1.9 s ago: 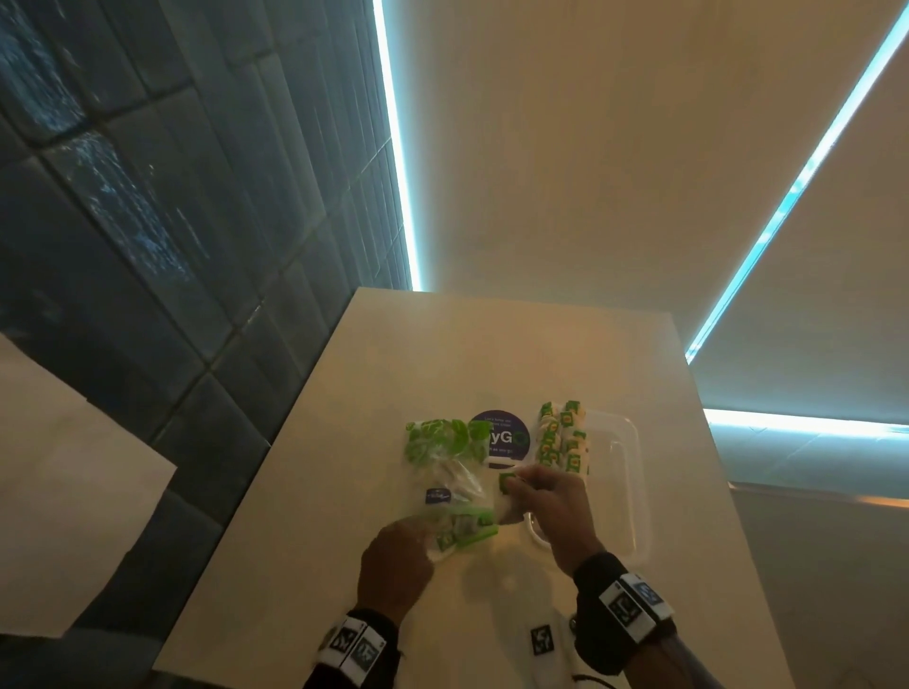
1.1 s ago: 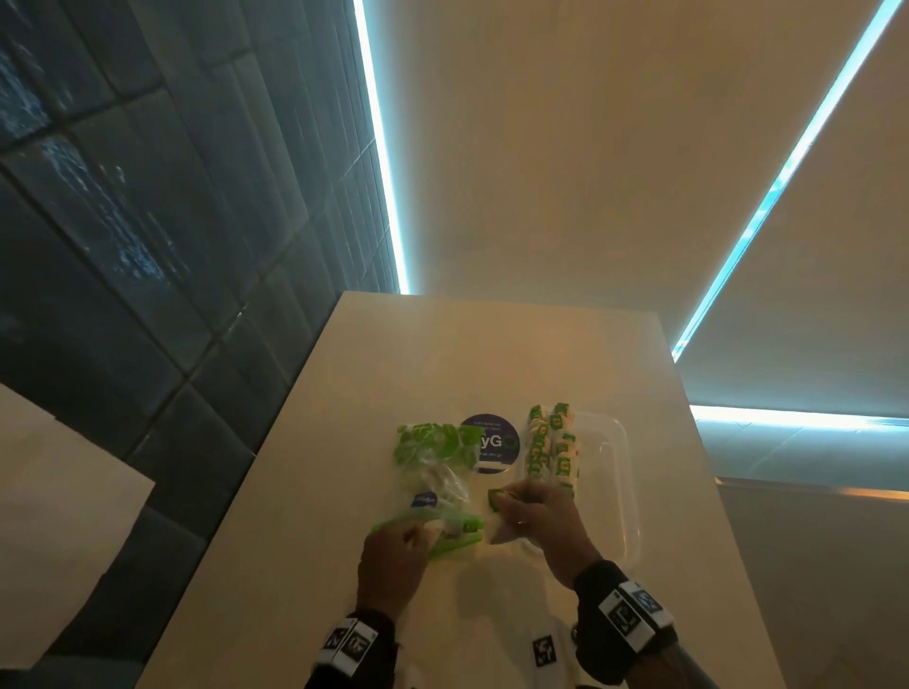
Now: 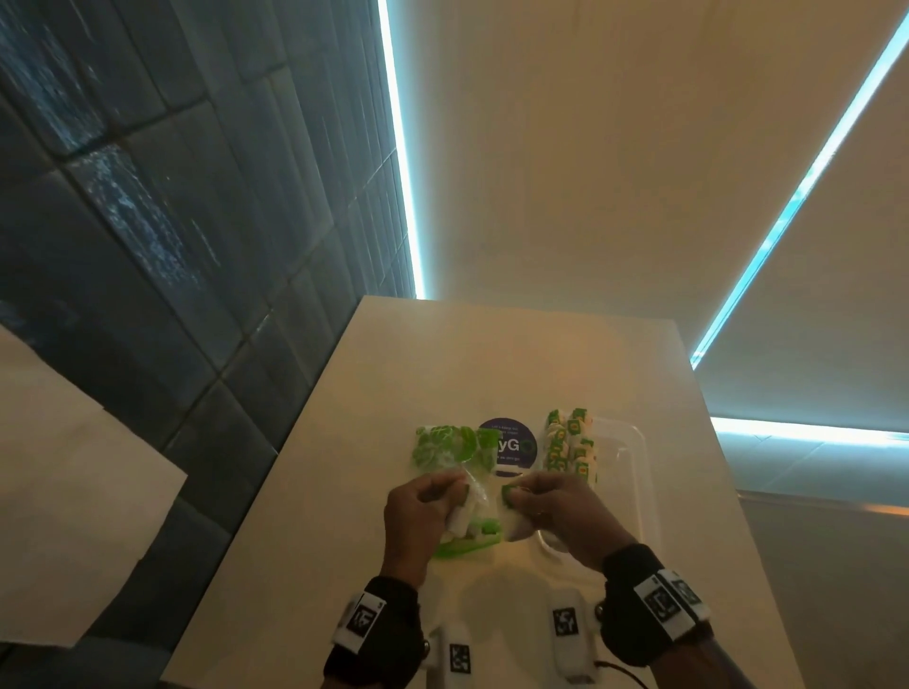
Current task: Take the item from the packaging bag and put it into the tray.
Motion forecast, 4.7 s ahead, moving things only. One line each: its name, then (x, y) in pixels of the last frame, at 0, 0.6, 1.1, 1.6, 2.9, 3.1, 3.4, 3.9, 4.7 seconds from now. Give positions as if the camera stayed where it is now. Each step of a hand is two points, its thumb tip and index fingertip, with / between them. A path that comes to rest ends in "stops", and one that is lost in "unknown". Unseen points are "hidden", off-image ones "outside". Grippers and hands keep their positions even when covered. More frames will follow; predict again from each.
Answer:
first bunch of green-tagged tea bags: (513, 511) (486, 502) (495, 498) (513, 498) (523, 515) (511, 529) (502, 512) stops
left hand: (464, 488)/(463, 476) (474, 484)/(475, 474) (488, 494)/(484, 482) (457, 534)/(475, 529) (462, 522)/(460, 515) (460, 512)/(462, 498) (459, 501)/(462, 493) (476, 503)/(490, 499) (480, 493)/(482, 490)
right hand: (510, 498)/(507, 500) (491, 488)/(499, 492) (498, 485)/(505, 476) (517, 483)/(513, 483) (524, 499)/(521, 501) (507, 511)/(504, 510) (505, 494)/(506, 499) (503, 483)/(499, 486) (496, 488)/(500, 493)

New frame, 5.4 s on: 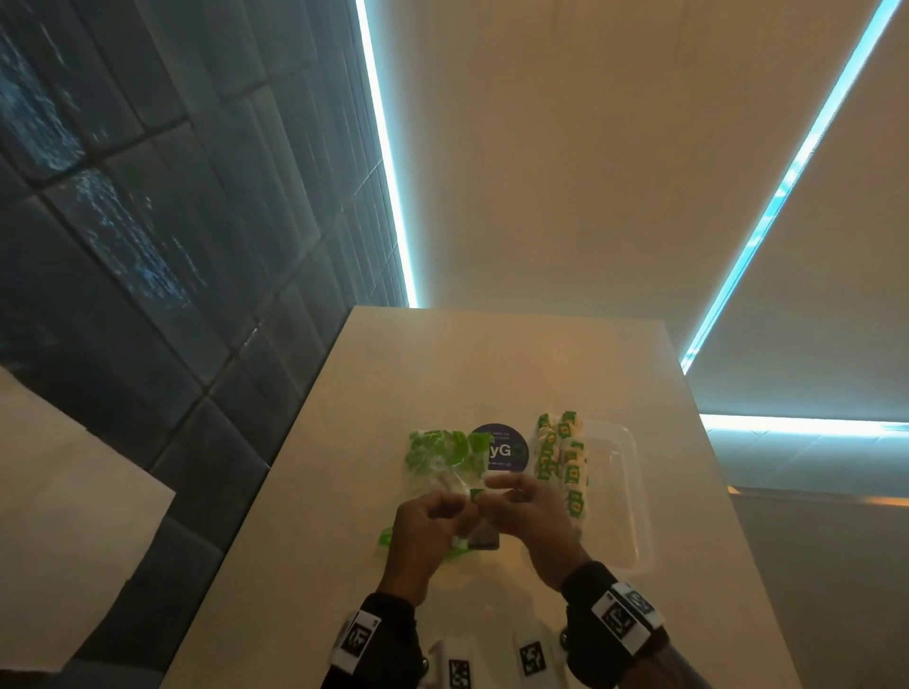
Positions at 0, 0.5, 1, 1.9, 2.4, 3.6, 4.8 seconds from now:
first bunch of green-tagged tea bags: (483, 520) (555, 496) (601, 432) (591, 433) stops
second bunch of green-tagged tea bags: hidden hidden hidden hidden hidden (502, 542) (485, 534)
left hand: (474, 507)/(471, 504) (478, 530)/(477, 518) (455, 565)/(462, 528) (463, 563)/(465, 542) (473, 535)/(477, 534) (445, 552)/(461, 543) (458, 526)/(467, 519)
right hand: (483, 499)/(486, 489) (557, 477)/(554, 481) (597, 423)/(601, 435) (603, 437)/(600, 443) (504, 545)/(498, 552) (501, 533)/(505, 539) (484, 524)/(485, 527)

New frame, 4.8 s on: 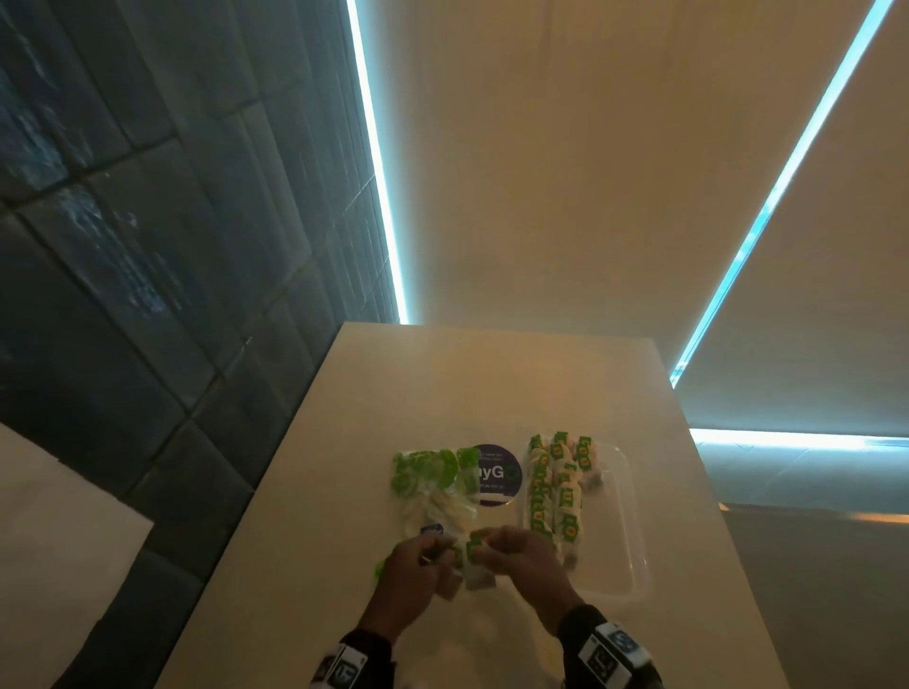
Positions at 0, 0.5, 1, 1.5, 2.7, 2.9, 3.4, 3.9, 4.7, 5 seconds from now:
second bunch of green-tagged tea bags: (479, 564) (480, 562) (480, 560) (484, 577) (482, 555) (483, 555) (476, 544) (594, 485) (589, 469) (588, 466)
left hand: (451, 554)/(460, 548) (460, 560)/(464, 551) (465, 543)/(464, 550) (461, 548)/(454, 558) (462, 555)/(462, 542) (468, 541)/(465, 530) (472, 538)/(471, 532) (460, 595)/(465, 566) (452, 589)/(454, 547) (456, 584)/(456, 538)
right hand: (478, 554)/(479, 557) (483, 550)/(483, 558) (478, 546)/(481, 551) (481, 567)/(474, 571) (477, 543)/(477, 543) (478, 543)/(476, 542) (479, 548)/(476, 547) (589, 490)/(593, 493) (586, 473)/(599, 479) (577, 472)/(590, 476)

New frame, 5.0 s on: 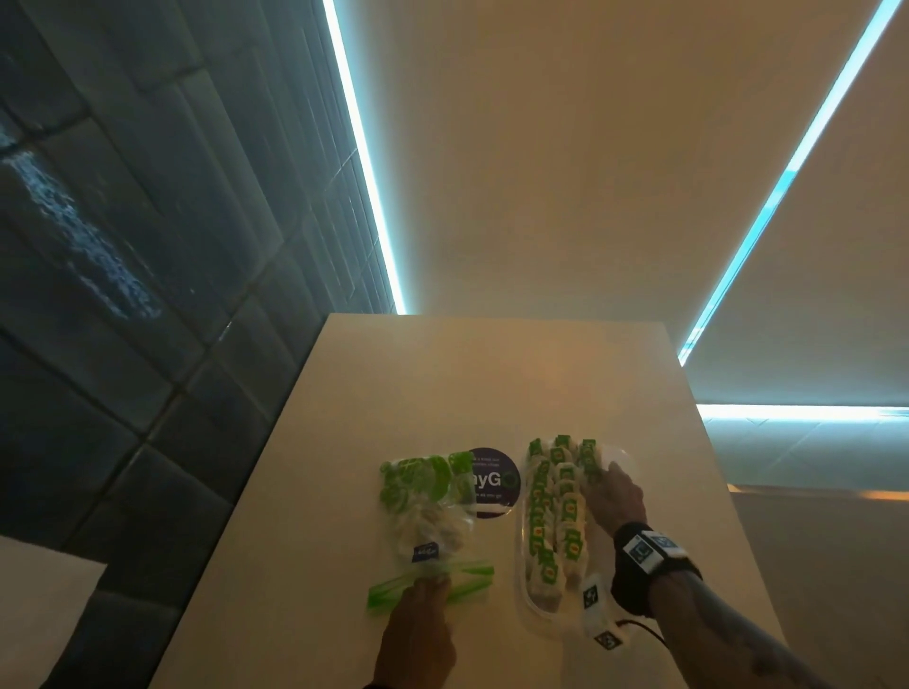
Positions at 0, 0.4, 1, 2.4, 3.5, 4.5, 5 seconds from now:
clear zip bag with green print: (429, 526) (429, 526) (434, 514) (419, 524) (413, 532) stops
third bunch of green-tagged tea bags: hidden hidden hidden hidden (454, 555) (498, 578) (477, 602)
left hand: (449, 610)/(448, 558) (447, 603)/(446, 549) (456, 556)/(451, 595) (461, 553)/(460, 554) (451, 557)/(440, 539) (436, 606)/(443, 576) (447, 575)/(444, 557)
right hand: (581, 480)/(595, 483) (589, 481)/(599, 482) (494, 546)/(478, 545) (471, 538)/(475, 551) (471, 535)/(463, 548) (500, 555)/(496, 564) (463, 581)/(463, 584)

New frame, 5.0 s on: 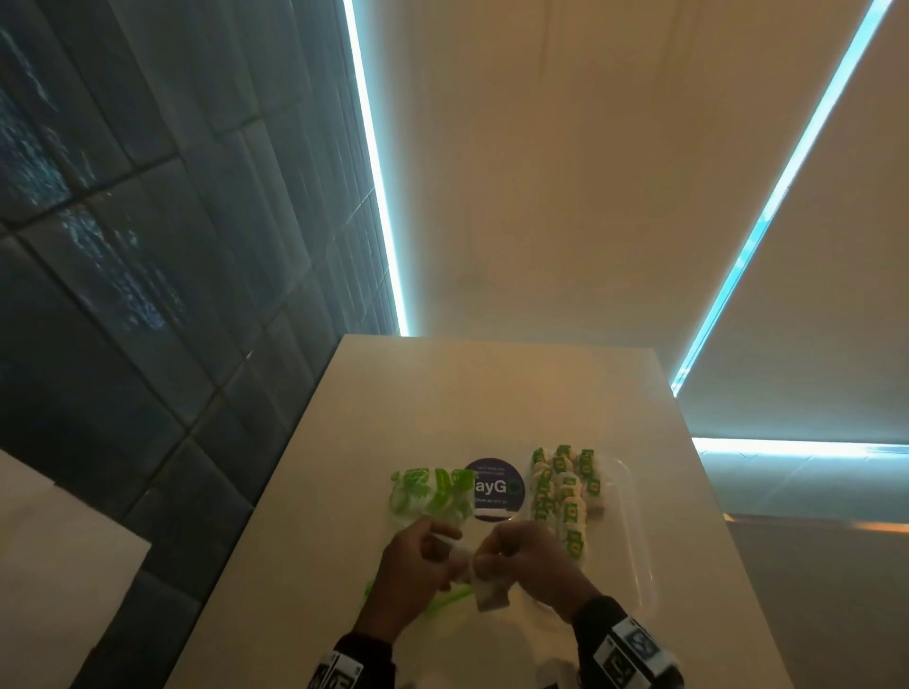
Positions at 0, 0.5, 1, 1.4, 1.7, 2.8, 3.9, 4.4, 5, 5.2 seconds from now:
third bunch of green-tagged tea bags: (490, 582) (495, 555) (482, 552) (491, 555) (489, 548) (508, 552) (479, 571) (481, 553) (487, 556) (486, 546)
left hand: (462, 560)/(459, 543) (464, 531)/(466, 528) (478, 526)/(476, 524) (483, 547)/(480, 529) (481, 539)/(477, 532) (437, 569)/(425, 586) (452, 528)/(459, 513) (471, 536)/(469, 526) (483, 540)/(485, 535) (478, 534)/(478, 528)
right hand: (478, 562)/(478, 565) (501, 534)/(496, 541) (485, 532)/(487, 535) (488, 528)/(495, 526) (484, 527)/(482, 527) (506, 533)/(504, 539) (469, 548)/(473, 552) (480, 537)/(481, 540) (490, 538)/(492, 539) (491, 531)/(486, 532)

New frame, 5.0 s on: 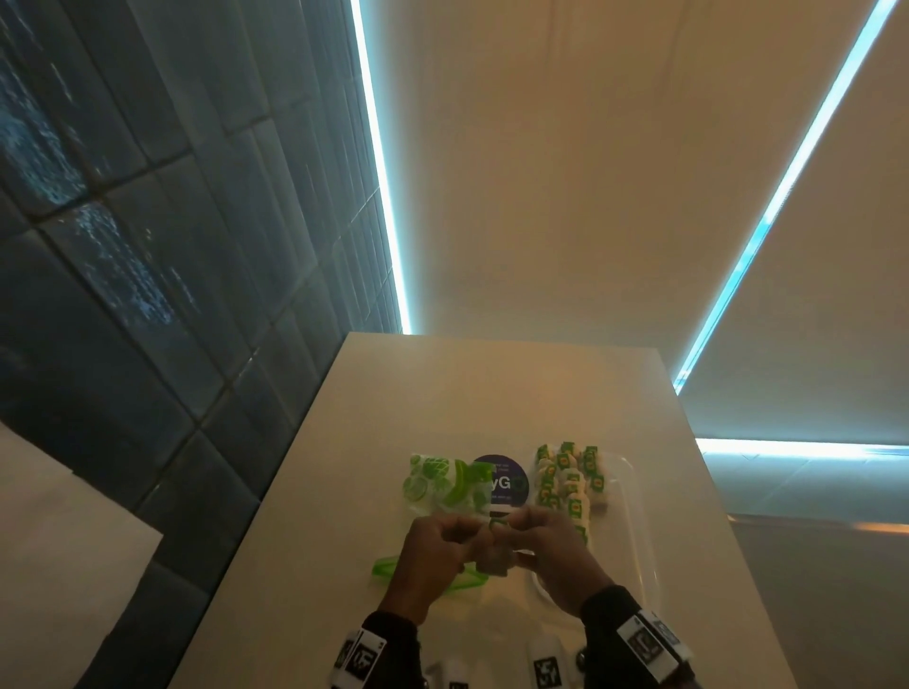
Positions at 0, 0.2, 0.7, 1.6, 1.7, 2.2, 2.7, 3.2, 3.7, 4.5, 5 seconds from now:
clear zip bag with green print: (443, 511) (443, 511) (443, 511) (443, 511) (443, 511) (449, 508) (449, 519) (454, 526) (451, 535) (453, 540) (432, 546)
third bunch of green-tagged tea bags: (494, 548) (493, 539) (585, 518) (603, 501) (601, 502) (603, 512) stops
left hand: (490, 533)/(492, 528) (485, 527)/(485, 521) (458, 585)/(460, 590) (439, 583)/(445, 547) (442, 594)/(448, 552) (455, 605)/(455, 597) (483, 553)/(472, 535) (472, 567)/(467, 567) (475, 573)/(474, 556) (482, 577)/(473, 550) (474, 554)/(465, 526)
right hand: (497, 531)/(499, 532) (499, 524)/(493, 526) (587, 513)/(590, 517) (592, 498)/(616, 494) (587, 500)/(612, 492) (474, 569)/(471, 532) (497, 547)/(478, 542) (494, 544)/(489, 543) (491, 550)/(490, 548) (492, 543)/(493, 545) (478, 532)/(478, 537)

